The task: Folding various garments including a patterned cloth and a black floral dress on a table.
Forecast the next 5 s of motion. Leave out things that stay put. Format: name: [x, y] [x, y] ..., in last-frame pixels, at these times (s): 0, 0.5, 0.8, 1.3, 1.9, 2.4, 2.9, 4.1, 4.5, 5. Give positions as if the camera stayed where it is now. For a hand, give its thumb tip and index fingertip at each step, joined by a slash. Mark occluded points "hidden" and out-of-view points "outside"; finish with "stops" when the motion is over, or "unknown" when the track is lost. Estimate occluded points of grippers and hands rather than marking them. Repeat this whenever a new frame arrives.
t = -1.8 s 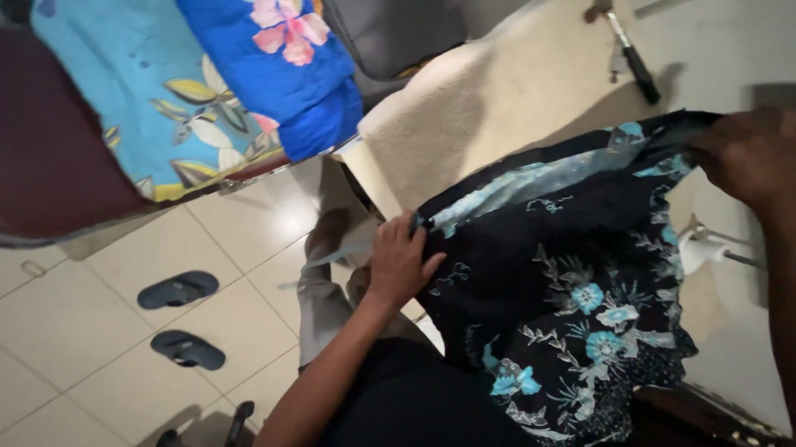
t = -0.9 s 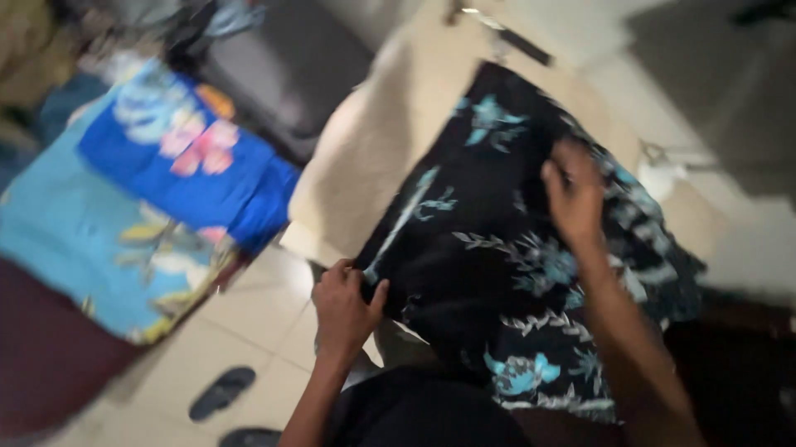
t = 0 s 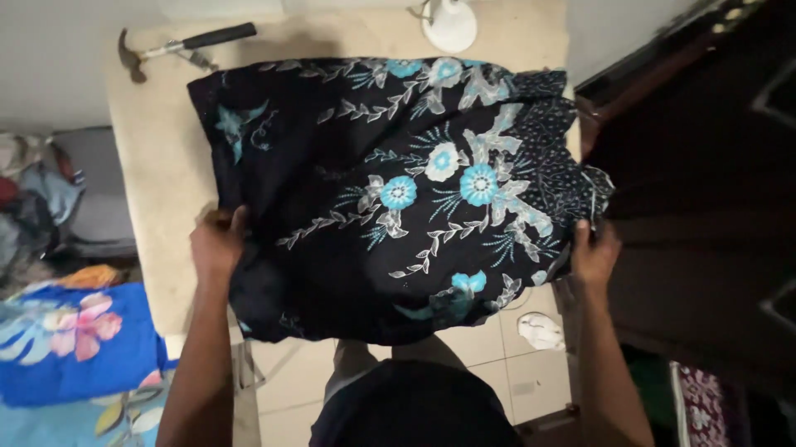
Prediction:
black floral dress with light blue tie: [398, 199] [395, 187] [392, 183] [412, 155] [394, 137] [395, 131] [387, 129] [399, 147] [373, 130] [383, 148]
left hand: [241, 209]/[228, 221] [196, 152]/[195, 157] [202, 85]/[197, 97] [194, 33]/[182, 18] [348, 66]/[345, 38] [250, 37]/[238, 5] [315, 63]/[305, 33] [249, 139]/[232, 113] [321, 194]/[311, 167] [227, 274]/[171, 284]
right hand: [583, 225]/[604, 221] [606, 171]/[609, 172] [550, 71]/[552, 73] [613, 33]/[619, 31] [387, 60]/[390, 32] [503, 39]/[516, 21] [417, 49]/[421, 24] [521, 121]/[533, 102] [442, 176]/[448, 148] [552, 216]/[593, 211]

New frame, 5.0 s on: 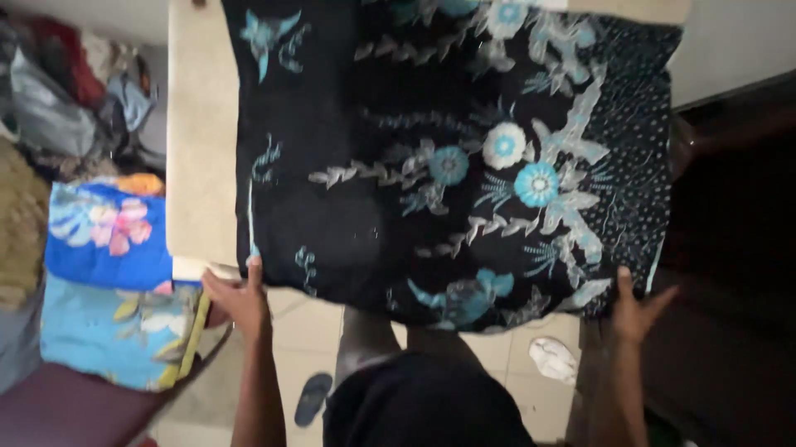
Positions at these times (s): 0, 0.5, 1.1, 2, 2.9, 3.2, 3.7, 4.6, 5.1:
black floral dress with light blue tie: [448, 155] [449, 164] [435, 162] [440, 143] [442, 137] [446, 139] [446, 138] [433, 165] [435, 153]
left hand: [265, 255]/[211, 254] [285, 289]/[277, 280] [251, 296]/[248, 274] [238, 206]/[227, 193] [268, 276]/[263, 259] [284, 244]/[261, 248] [278, 254]/[262, 246] [210, 261]/[196, 232] [240, 243]/[240, 245]
right hand: [620, 267]/[670, 272] [613, 281]/[592, 272] [630, 276]/[621, 278] [679, 242]/[665, 240] [601, 273]/[594, 266] [603, 251]/[593, 252] [588, 277]/[586, 276] [641, 267]/[636, 246] [628, 276]/[616, 264]

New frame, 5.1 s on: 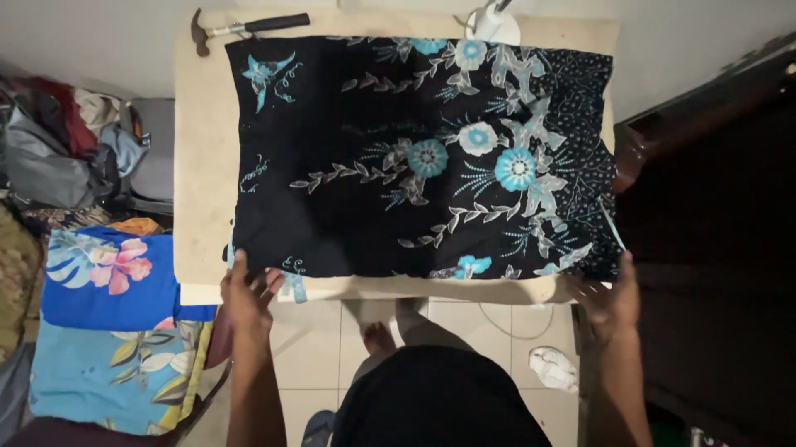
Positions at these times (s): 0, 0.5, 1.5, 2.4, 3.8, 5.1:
black floral dress with light blue tie: [420, 158] [418, 154] [425, 159] [432, 167] [432, 173] [443, 163]
left hand: [245, 255]/[244, 258] [230, 252]/[207, 249] [414, 212]/[407, 183] [303, 208]/[278, 183] [338, 121]/[326, 93] [289, 237]/[278, 212]
right hand: [609, 254]/[597, 246] [621, 261]/[618, 261] [434, 205]/[437, 176] [563, 196]/[581, 179] [490, 130]/[502, 107] [533, 222]/[544, 201]

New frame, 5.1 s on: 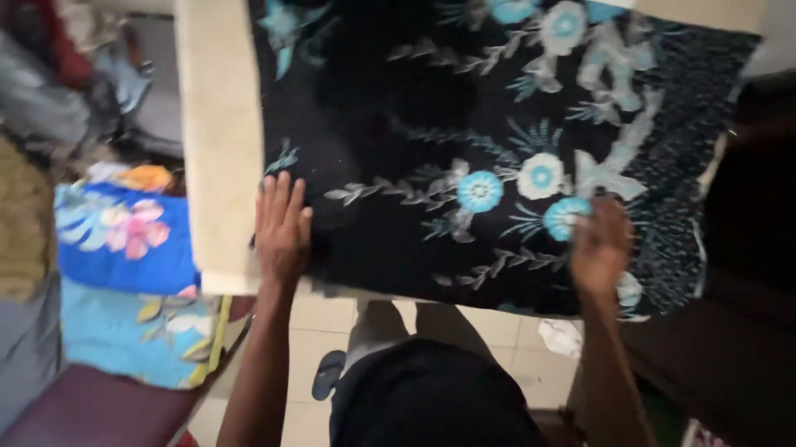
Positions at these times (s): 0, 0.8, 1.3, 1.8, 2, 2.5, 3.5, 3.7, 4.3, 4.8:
black floral dress with light blue tie: [485, 149] [453, 147] [456, 159] [451, 184] [443, 184] [426, 201] [462, 187] [466, 170] [464, 176] [469, 182]
left hand: [304, 216]/[294, 189] [328, 303]/[336, 301] [329, 279]/[341, 265] [344, 272]/[350, 257] [355, 281]/[368, 271] [292, 302]/[293, 298] [393, 244]/[387, 208] [396, 234]/[390, 200] [649, 336]/[682, 310] [629, 315]/[645, 277]
right hand: [579, 225]/[596, 203] [349, 326]/[343, 310] [570, 330]/[562, 318] [722, 146]/[722, 143] [615, 103]/[638, 85] [414, 270]/[411, 242] [605, 269]/[624, 244] [679, 279]/[702, 263] [661, 319]/[646, 306] [751, 258]/[696, 234]

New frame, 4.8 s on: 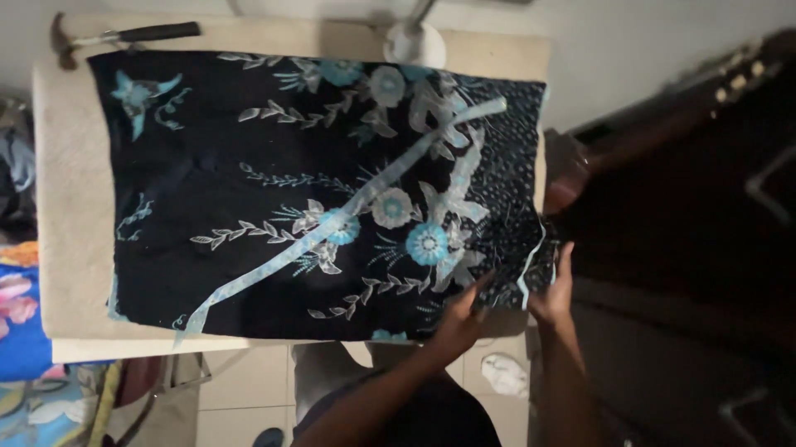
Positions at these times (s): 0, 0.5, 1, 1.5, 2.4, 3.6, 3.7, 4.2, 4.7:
black floral dress with light blue tie: [326, 199] [331, 193] [301, 192] [225, 213] [255, 200] [280, 226] [273, 253] [263, 160] [258, 166]
left hand: [483, 307]/[488, 269] [465, 307]/[463, 281] [389, 317]/[387, 299] [192, 335]/[177, 312] [204, 274]/[188, 238] [161, 356]/[189, 333] [154, 373]/[177, 346] [125, 110]/[148, 129] [248, 166]/[221, 120]
right hand: [569, 241]/[531, 228] [500, 107]/[498, 108] [449, 44]/[439, 37] [165, 58]/[184, 37] [328, 203]/[320, 174] [401, 334]/[377, 324] [401, 351]/[383, 335] [364, 106]/[364, 109] [310, 141]/[316, 113]

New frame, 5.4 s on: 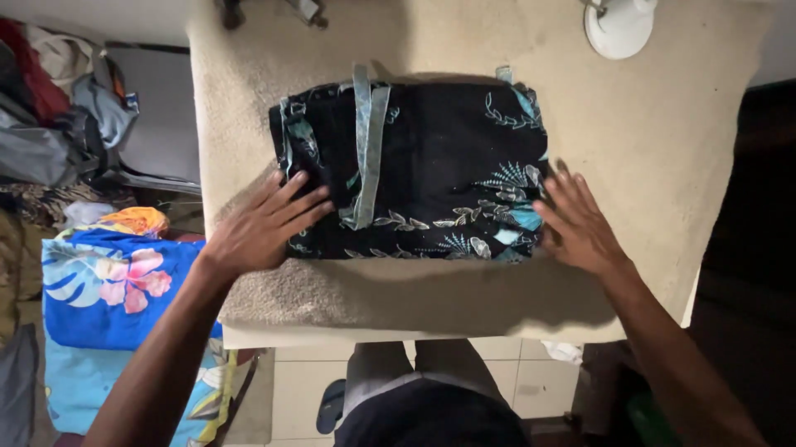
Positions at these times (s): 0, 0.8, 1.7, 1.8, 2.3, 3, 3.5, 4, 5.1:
black floral dress with light blue tie: [414, 171] [446, 226] [433, 228] [434, 224] [438, 233] [434, 240] [431, 240] [425, 237] [420, 246]
left hand: [287, 235]/[329, 201] [324, 213]/[342, 214] [330, 177]/[306, 153] [367, 171]/[350, 143] [358, 167]/[351, 157] [343, 201]/[342, 214] [321, 258]/[360, 247] [349, 330]/[375, 319] [385, 307]/[358, 275]
right hand: [543, 236]/[532, 201] [556, 151]/[536, 157] [492, 133]/[494, 108] [487, 136]/[490, 114] [493, 123]/[497, 124] [497, 124]/[500, 130] [502, 121]/[506, 131] [501, 122]/[503, 118] [502, 213]/[520, 179]

